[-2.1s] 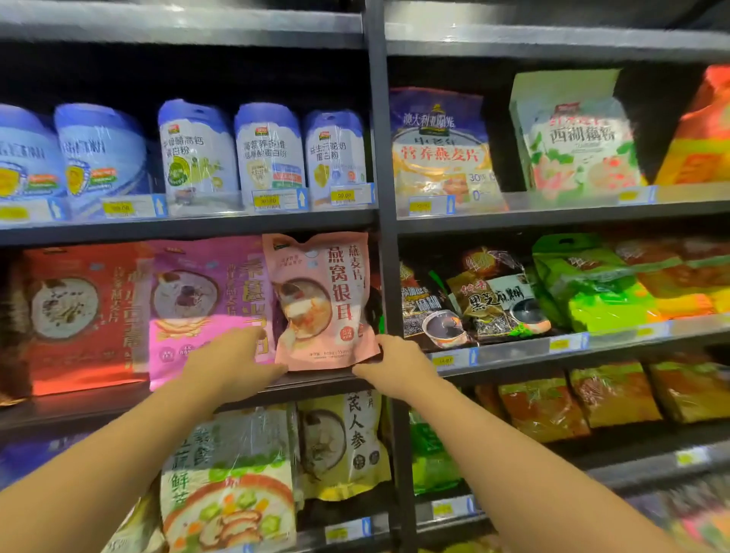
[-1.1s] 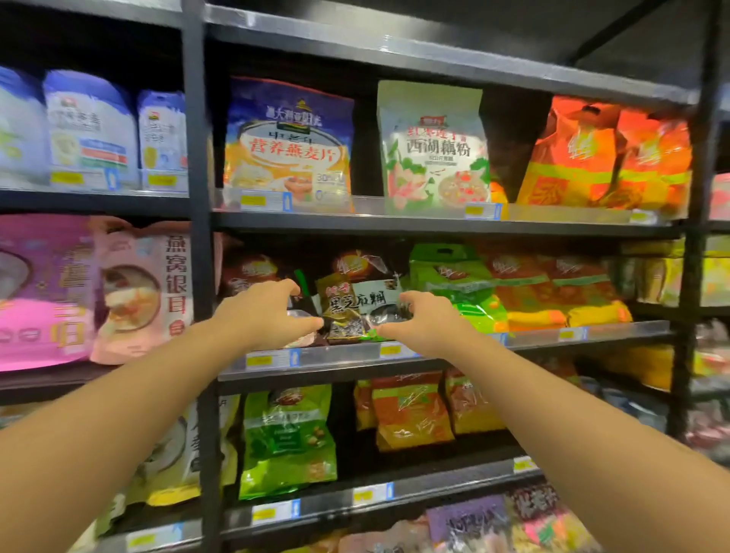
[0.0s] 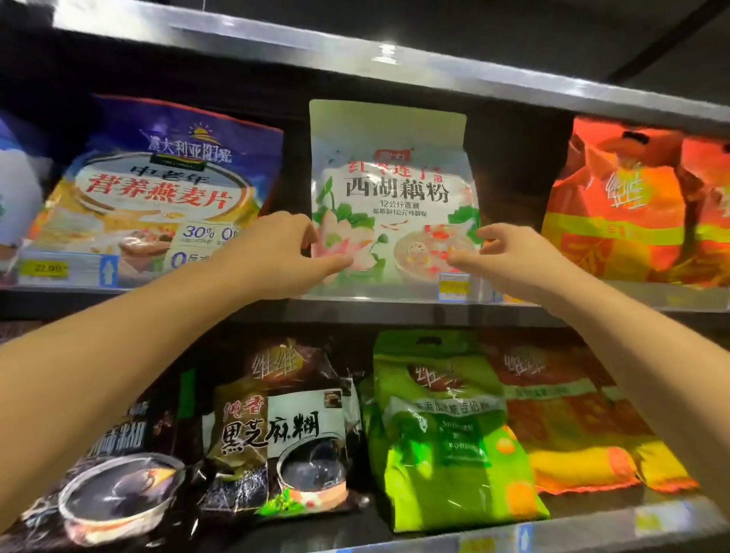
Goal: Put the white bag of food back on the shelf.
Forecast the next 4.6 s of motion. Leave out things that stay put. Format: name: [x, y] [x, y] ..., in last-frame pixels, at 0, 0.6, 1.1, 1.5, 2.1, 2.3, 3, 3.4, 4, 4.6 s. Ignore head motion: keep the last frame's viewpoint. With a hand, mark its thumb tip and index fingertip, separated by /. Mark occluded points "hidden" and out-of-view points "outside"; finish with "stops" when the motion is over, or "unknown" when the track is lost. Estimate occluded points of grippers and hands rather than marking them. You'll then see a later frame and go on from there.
left hand: [358, 258]/[319, 243] [391, 247]/[364, 242] [386, 249]/[306, 224] [388, 259]/[315, 220] [385, 239]/[314, 191] [369, 216]/[306, 176] [316, 230]/[269, 170] [254, 292]/[161, 186] outside unknown
right hand: [444, 253]/[474, 231] [439, 243]/[453, 265] [449, 253]/[444, 252] [461, 265]/[460, 243] [442, 241]/[447, 214] [444, 220]/[443, 189] [417, 241]/[419, 209] [394, 300]/[391, 267] outside/[111, 476] unknown

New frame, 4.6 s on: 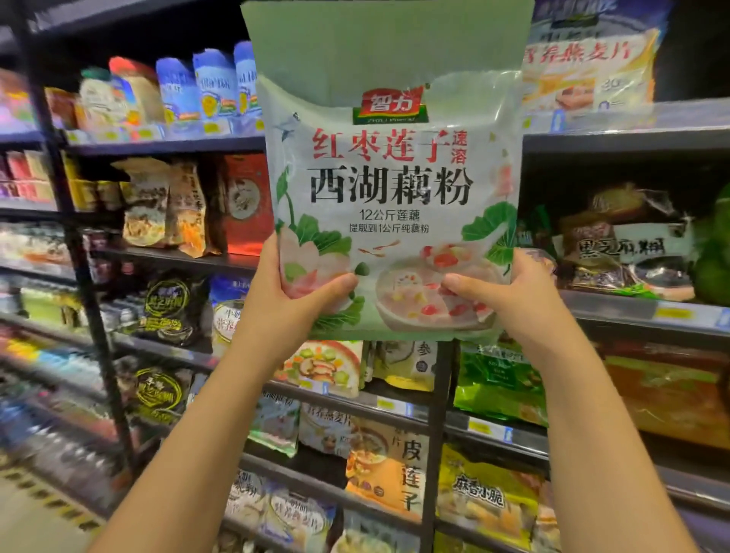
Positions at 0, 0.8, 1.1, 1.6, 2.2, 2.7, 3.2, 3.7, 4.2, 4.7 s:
left hand: [354, 281]/[314, 225] [282, 296]/[264, 266] [254, 308]/[248, 282] [223, 366]/[222, 335] [234, 445]/[230, 415] [241, 442]/[234, 412] [250, 443]/[245, 422] [259, 438]/[253, 422] [253, 442]/[238, 441] [250, 426]/[250, 401]
right hand: [445, 279]/[459, 249] [339, 300]/[354, 277] [304, 316]/[319, 297] [257, 375]/[285, 357] [264, 455]/[280, 436] [273, 450]/[287, 433] [277, 451]/[289, 436] [282, 447]/[291, 439] [276, 451]/[295, 445] [262, 439]/[298, 423]

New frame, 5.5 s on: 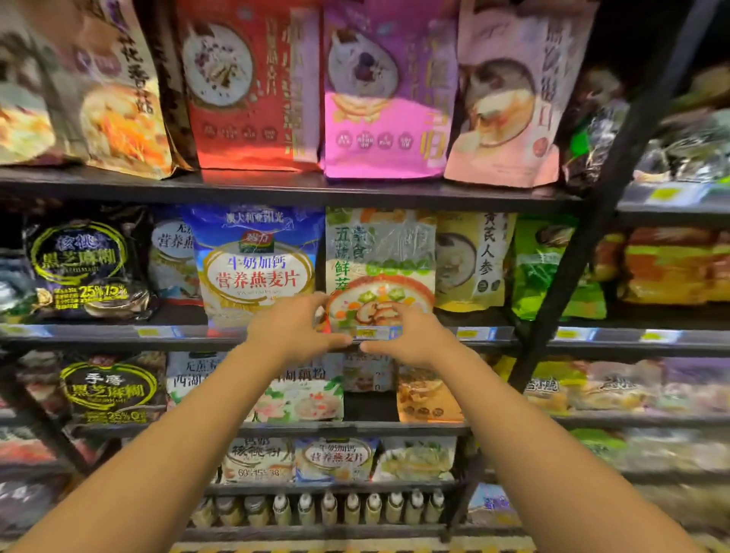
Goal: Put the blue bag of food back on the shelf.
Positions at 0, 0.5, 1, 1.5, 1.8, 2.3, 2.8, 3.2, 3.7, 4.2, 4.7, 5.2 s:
left hand: [358, 338]/[333, 295] [522, 343]/[482, 281] outside/[724, 240] outside outside outside outside outside outside outside outside outside
right hand: [358, 344]/[391, 302] [496, 349]/[520, 292] outside outside outside outside outside outside outside outside outside outside

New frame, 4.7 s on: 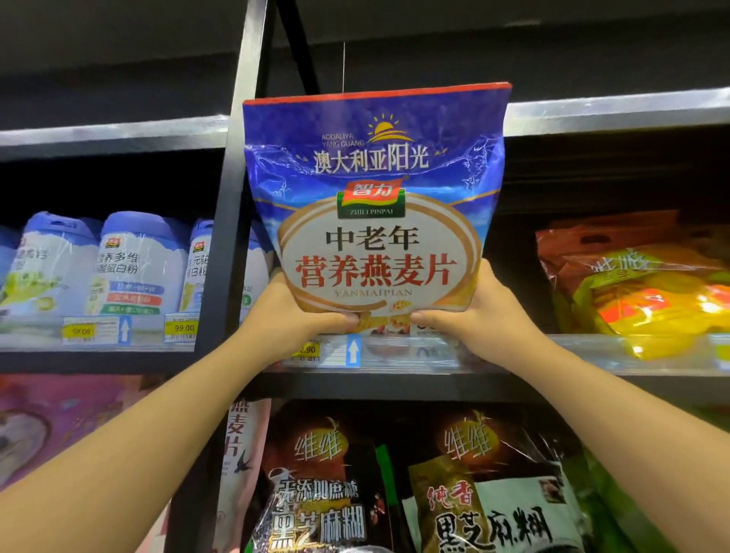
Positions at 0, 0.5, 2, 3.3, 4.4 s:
blue bag of oatmeal: [374, 226] [387, 174] outside hidden hidden
left hand: [356, 322]/[337, 271] [356, 289]/[319, 230] unknown
right hand: [410, 316]/[443, 263] [422, 283]/[459, 223] outside/[195, 484] unknown

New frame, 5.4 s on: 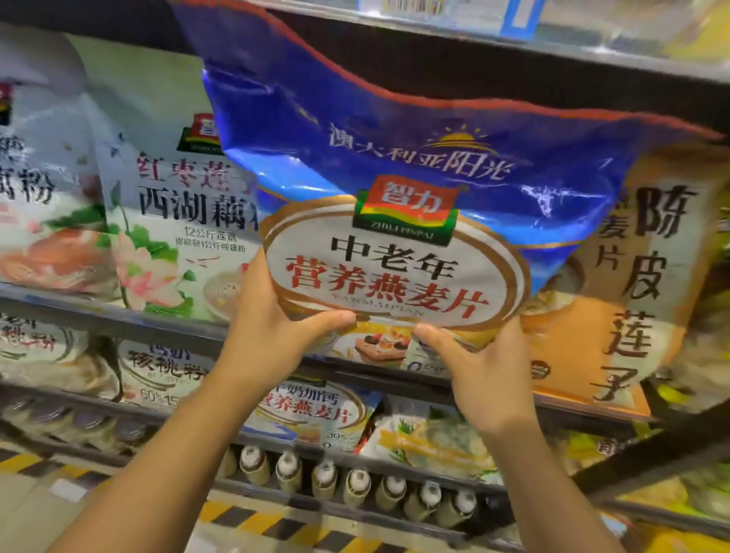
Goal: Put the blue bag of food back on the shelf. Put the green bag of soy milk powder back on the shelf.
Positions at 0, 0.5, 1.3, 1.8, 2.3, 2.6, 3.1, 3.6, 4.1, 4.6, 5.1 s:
blue bag of oatmeal: [405, 222] [416, 226] [401, 238] [397, 263] stops
left hand: [349, 316]/[307, 249] [362, 299]/[323, 258] [359, 317]/[314, 257] [314, 308]/[273, 229] unknown
right hand: [417, 332]/[450, 290] [419, 308]/[459, 277] [419, 329]/[468, 304] [448, 311]/[515, 274] unknown

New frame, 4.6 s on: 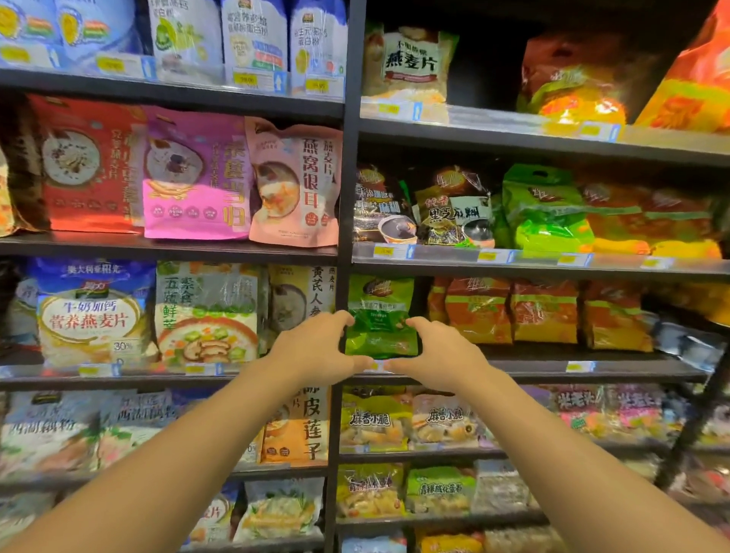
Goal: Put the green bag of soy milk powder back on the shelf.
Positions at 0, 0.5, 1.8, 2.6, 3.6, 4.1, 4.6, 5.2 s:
green bag of soy milk powder: [381, 316] [381, 316] [381, 316] [377, 319] [395, 320] [410, 340] [454, 350] [526, 359]
left hand: [377, 356]/[356, 313] [400, 326]/[377, 297] [377, 332]/[354, 331] [377, 334]/[352, 325] [390, 338]/[388, 326] [401, 366]/[396, 349] [446, 380]/[437, 357] [534, 397]/[511, 375]
right hand: [382, 360]/[406, 314] [407, 323]/[431, 294] [395, 329]/[411, 312] [389, 339]/[398, 329] [410, 344]/[415, 337] [427, 376]/[435, 365] [472, 392]/[481, 382] [561, 401]/[564, 386]

